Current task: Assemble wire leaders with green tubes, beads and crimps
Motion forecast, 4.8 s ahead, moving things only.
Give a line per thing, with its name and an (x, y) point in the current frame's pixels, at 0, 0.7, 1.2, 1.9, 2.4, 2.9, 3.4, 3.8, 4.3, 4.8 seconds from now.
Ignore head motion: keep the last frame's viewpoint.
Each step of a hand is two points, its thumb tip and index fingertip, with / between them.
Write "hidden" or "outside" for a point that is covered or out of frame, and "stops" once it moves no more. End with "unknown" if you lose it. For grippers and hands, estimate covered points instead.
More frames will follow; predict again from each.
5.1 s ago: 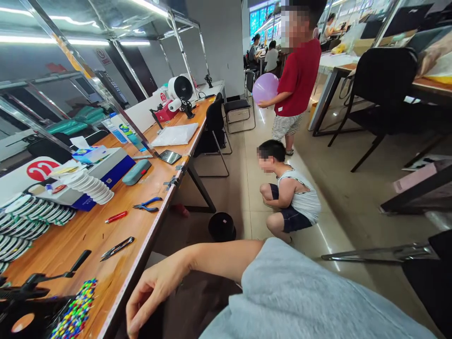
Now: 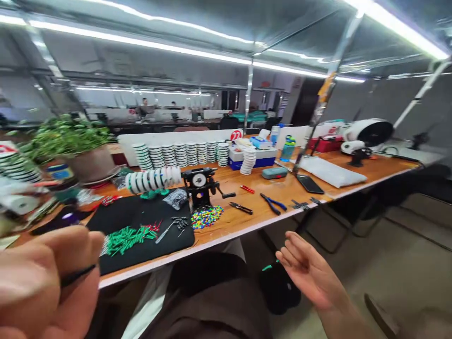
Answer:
black thread snips: (241, 208) (241, 208) (241, 208) (241, 208) (241, 208) (246, 206) (222, 273) (220, 274) (253, 202) (259, 203)
wire leader with green tubes: (268, 266) (252, 276) (231, 303) (232, 292) hidden hidden hidden hidden hidden (194, 287)
right hand: (300, 230)/(305, 243) (276, 241)/(287, 256) (235, 257)/(239, 266) (237, 245)/(236, 246) (237, 222)/(232, 225) (249, 210)/(243, 210) (224, 272)/(222, 294) (220, 276)/(224, 299) (249, 205)/(252, 206) (201, 265)/(197, 271)

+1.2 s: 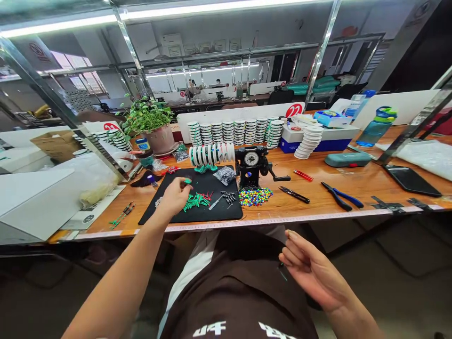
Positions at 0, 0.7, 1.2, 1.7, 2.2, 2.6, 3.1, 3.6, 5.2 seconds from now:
black thread snips: (295, 195) (295, 195) (295, 195) (302, 187) (271, 244) (269, 244) (311, 184) (318, 189) (318, 189)
wire leader with green tubes: (282, 270) (282, 262) hidden hidden hidden hidden hidden (247, 246) (290, 253)
left hand: (193, 182)/(192, 180) (241, 209)/(240, 208) (281, 234)/(271, 244) (264, 236)/(259, 248) (269, 247)/(264, 259) (273, 252)/(266, 264) (270, 236)/(266, 245) (250, 221)/(250, 223) unknown
right hand: (290, 233)/(293, 243) (292, 223)/(289, 224) (292, 202)/(284, 203) (305, 193)/(297, 191) (276, 243)/(270, 261) (271, 245)/(271, 265) (305, 187)/(308, 189) (254, 231)/(248, 235) (289, 216)/(288, 220)

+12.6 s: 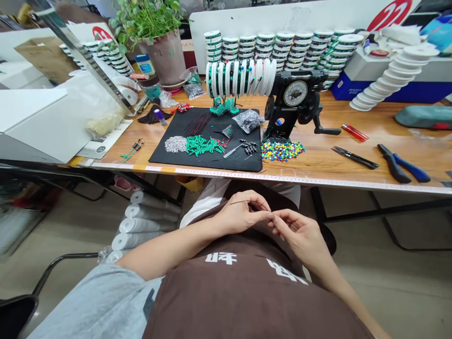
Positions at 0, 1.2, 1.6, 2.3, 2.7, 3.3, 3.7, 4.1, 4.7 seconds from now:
wire leader with green tubes: hidden (277, 228) (276, 227) (265, 231) (265, 231) (281, 232) (285, 241) (283, 239) (266, 208)
small silver crimp: hidden hidden hidden hidden hidden (239, 181) (249, 193) (251, 195) (262, 206)
left hand: (276, 215)/(270, 215) (243, 205)/(232, 204) (187, 158)/(185, 160) (171, 141)/(172, 143) (178, 139)/(173, 143) (242, 177)/(230, 179) (255, 192)/(243, 194) (257, 194)/(243, 197) (268, 210)/(257, 209)
right hand: (270, 216)/(267, 220) (285, 209)/(282, 211) (284, 211)/(281, 215) (270, 218)/(265, 223) (270, 216)/(266, 223) (290, 213)/(286, 223) (293, 218)/(291, 227) (292, 216)/(291, 225) (274, 208)/(269, 211)

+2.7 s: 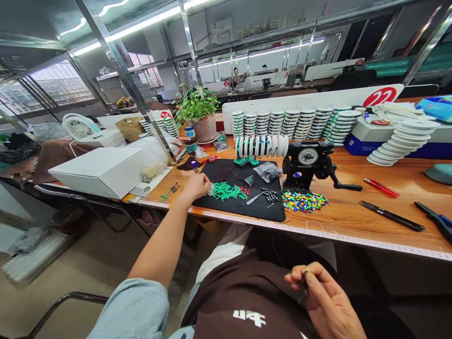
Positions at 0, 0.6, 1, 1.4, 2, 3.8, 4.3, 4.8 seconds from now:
wire leader with green tubes: (304, 294) (324, 297) (330, 311) (327, 308) (302, 264) hidden hidden hidden
small silver crimp: hidden (270, 229) (282, 243) (283, 246) (297, 261) hidden hidden hidden
left hand: (213, 183)/(209, 185) (273, 225)/(261, 226) (288, 243)/(275, 243) (290, 246)/(275, 247) (304, 266)/(291, 263) unknown
right hand: (308, 274)/(303, 283) (331, 274)/(328, 287) (335, 281)/(335, 293) (334, 279)/(335, 291) (311, 266)/(305, 268) unknown

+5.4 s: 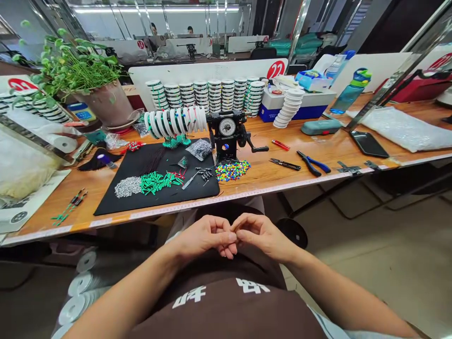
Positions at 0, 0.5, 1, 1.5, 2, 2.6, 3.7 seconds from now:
wire leader with green tubes: hidden (235, 233) (230, 233) (224, 234) (220, 231) (226, 221) (228, 197)
small black pin connector: hidden hidden hidden hidden hidden (225, 198) (222, 209)
left hand: (241, 237)/(230, 244) (238, 233)/(235, 237) (242, 247)/(235, 252) (224, 242)/(213, 246) (222, 234)/(212, 236) (228, 223)/(218, 226) (226, 198)/(213, 201)
right hand: (235, 234)/(232, 232) (239, 232)/(235, 232) (241, 247)/(235, 248) (231, 222)/(227, 220) (202, 176)/(205, 180) (231, 200)/(220, 197) (220, 218)/(220, 224)

